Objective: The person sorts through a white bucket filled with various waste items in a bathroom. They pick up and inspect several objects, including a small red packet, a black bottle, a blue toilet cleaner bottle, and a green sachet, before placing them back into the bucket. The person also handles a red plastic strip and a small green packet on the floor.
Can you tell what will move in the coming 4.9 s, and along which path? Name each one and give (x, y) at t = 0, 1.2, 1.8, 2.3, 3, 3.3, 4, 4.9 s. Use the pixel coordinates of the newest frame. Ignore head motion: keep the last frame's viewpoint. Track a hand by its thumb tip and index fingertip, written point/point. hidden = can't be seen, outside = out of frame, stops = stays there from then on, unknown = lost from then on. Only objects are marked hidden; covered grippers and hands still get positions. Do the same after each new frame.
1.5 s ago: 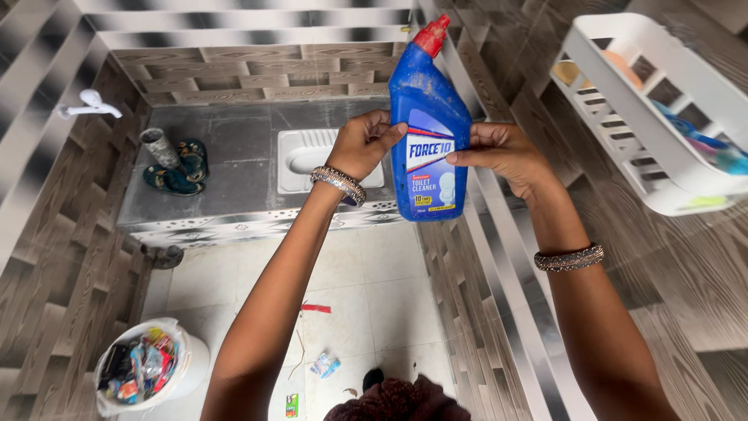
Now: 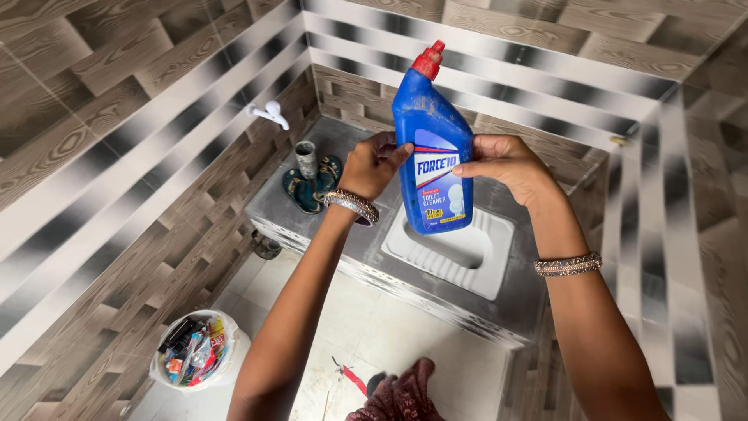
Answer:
blue toilet cleaner bottle with red cap: (434, 150) (260, 61) (161, 89) (84, 126) (50, 192) (83, 240) (182, 310) (240, 313)
left hand: (410, 148)/(403, 140) (243, 60)/(235, 68) (143, 93)/(135, 102) (65, 133)/(57, 143) (53, 199)/(27, 212) (85, 245)/(65, 260) (184, 317)/(174, 330) (242, 323)/(245, 329)
right hand: (458, 172)/(455, 155) (286, 56)/(274, 50) (189, 81)/(174, 77) (114, 114)/(93, 113) (78, 176)/(51, 181) (100, 220)/(72, 230) (179, 295)/(159, 308) (226, 308)/(213, 314)

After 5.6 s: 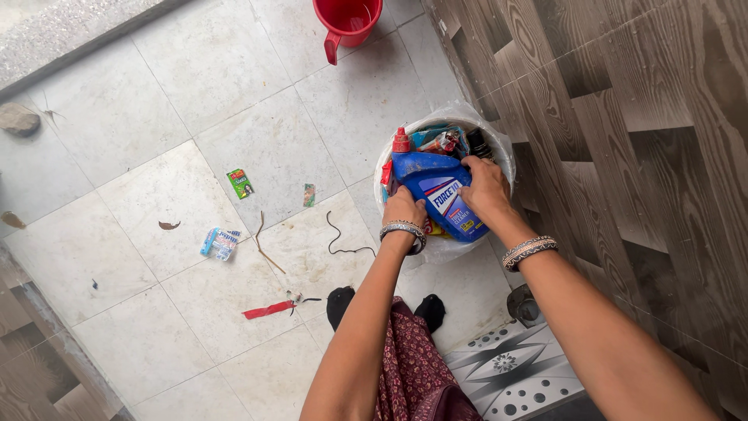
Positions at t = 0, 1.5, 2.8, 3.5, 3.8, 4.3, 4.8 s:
blue toilet cleaner bottle with red cap: (442, 192) (358, 273) stops

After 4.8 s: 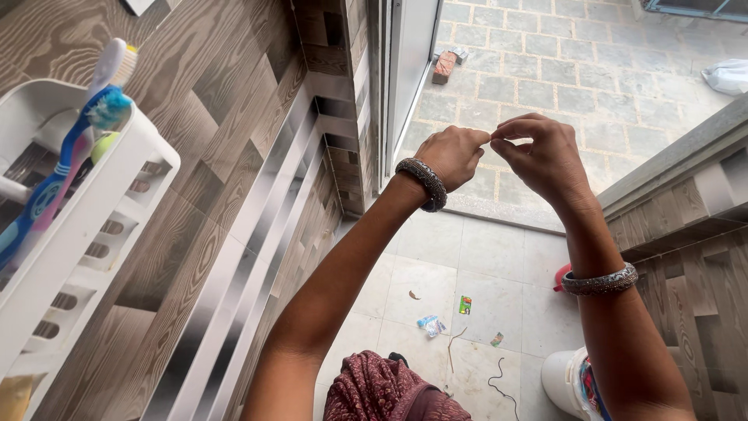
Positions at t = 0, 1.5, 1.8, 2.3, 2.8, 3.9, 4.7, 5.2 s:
left hand: (481, 150)/(482, 148) (608, 111)/(611, 113) (666, 119)/(682, 112) outside outside (688, 395)/outside (479, 348)/(480, 360) (446, 340)/(447, 348)
right hand: (495, 142)/(495, 139) (626, 102)/(630, 100) (695, 117)/(700, 113) outside outside (677, 399)/(680, 409) (463, 348)/(460, 354) (436, 337)/(433, 342)

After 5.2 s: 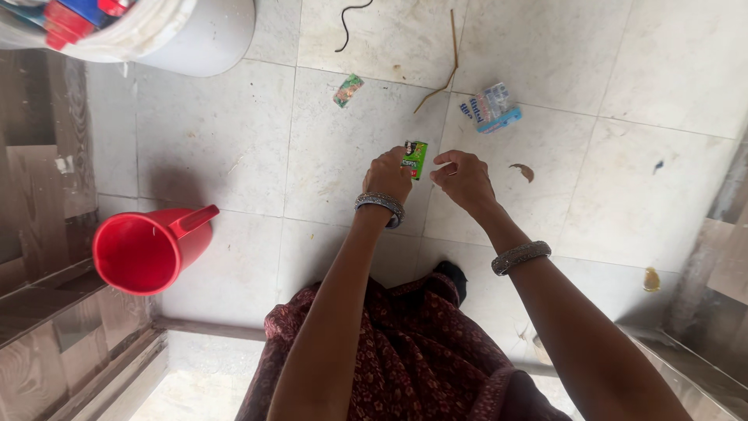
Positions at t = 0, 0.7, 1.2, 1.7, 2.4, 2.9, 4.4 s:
green shampoo sachet: (414, 159) (419, 169) (425, 165) (457, 153) hidden hidden hidden
left hand: (407, 168)/(404, 151) (409, 177)/(404, 168) (412, 168)/(410, 168) (439, 158)/(433, 160) unknown
right hand: (433, 175)/(437, 164) (421, 182)/(428, 170) (433, 177)/(443, 164) (478, 163)/(477, 151) unknown

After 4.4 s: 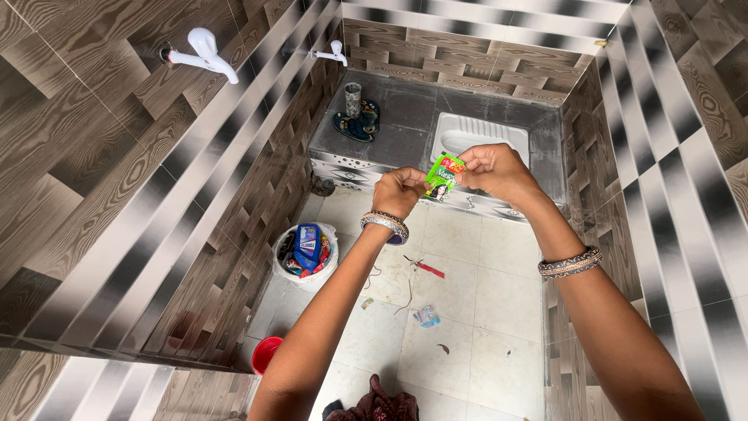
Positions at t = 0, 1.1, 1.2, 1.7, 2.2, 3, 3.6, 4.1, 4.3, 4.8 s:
green shampoo sachet: (443, 177) (443, 170) (444, 171) (461, 169) (508, 168) (586, 134) (634, 104) (654, 84) (644, 76) (590, 39)
left hand: (426, 188)/(426, 181) (429, 182)/(427, 178) (431, 181)/(429, 177) (449, 173)/(447, 168) (493, 170)/(493, 166) (569, 137)/(569, 133) (616, 109)/(616, 106) (639, 89)/(637, 87) (631, 82)/(627, 80) (581, 44)/(578, 42)
right hand: (457, 180)/(455, 167) (457, 172)/(454, 162) (458, 172)/(454, 161) (475, 169)/(472, 159) (524, 170)/(521, 158) (603, 132)/(603, 124) (655, 100)/(657, 90) (675, 78)/(674, 68) (662, 70)/(659, 60) (604, 33)/(601, 25)

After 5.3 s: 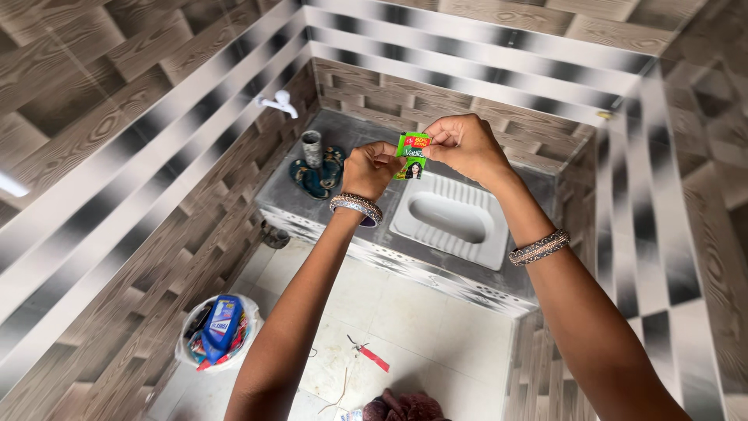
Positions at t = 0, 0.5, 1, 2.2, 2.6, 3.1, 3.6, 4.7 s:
green shampoo sachet: (410, 156) (343, 146) (256, 165) (232, 238) (237, 281) (247, 306) (253, 328) (253, 328)
left hand: (404, 161)/(401, 156) (338, 151)/(334, 147) (239, 170)/(236, 167) (207, 235)/(204, 232) (214, 277)/(213, 276) (225, 303)/(219, 299) (243, 278)/(240, 269) (384, 284)/(393, 269)
right hand: (425, 153)/(422, 141) (358, 135)/(352, 125) (253, 154)/(247, 146) (219, 223)/(217, 217) (224, 266)/(223, 262) (235, 295)/(234, 291) (243, 273)/(241, 267) (391, 282)/(393, 273)

